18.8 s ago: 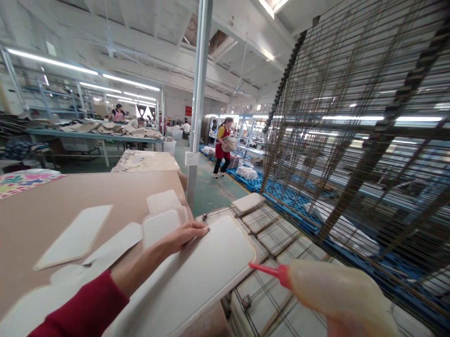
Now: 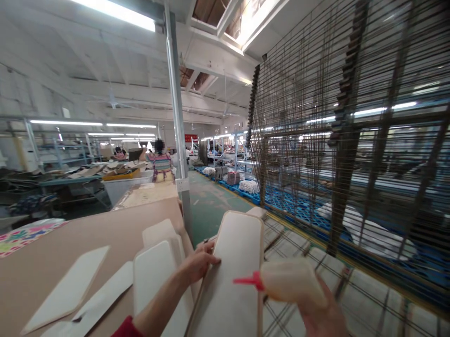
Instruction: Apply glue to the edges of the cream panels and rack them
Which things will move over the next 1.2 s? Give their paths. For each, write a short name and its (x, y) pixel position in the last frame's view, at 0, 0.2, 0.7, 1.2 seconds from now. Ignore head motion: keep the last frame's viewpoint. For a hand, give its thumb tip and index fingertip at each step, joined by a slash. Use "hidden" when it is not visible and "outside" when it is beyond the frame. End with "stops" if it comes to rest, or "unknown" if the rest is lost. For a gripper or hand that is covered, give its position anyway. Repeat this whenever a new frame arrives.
glue squeeze bottle with red nozzle: (290, 282) (296, 245) (284, 241) (270, 248)
cream rounded rectangular panel: (232, 281) (244, 285) (241, 280) (222, 259)
left hand: (220, 266)/(228, 247) (230, 272)/(236, 250) (229, 262)/(238, 245) (215, 246)/(226, 231)
right hand: (298, 275)/(304, 259) (304, 254)/(310, 242) (287, 254)/(296, 239) (271, 252)/(281, 242)

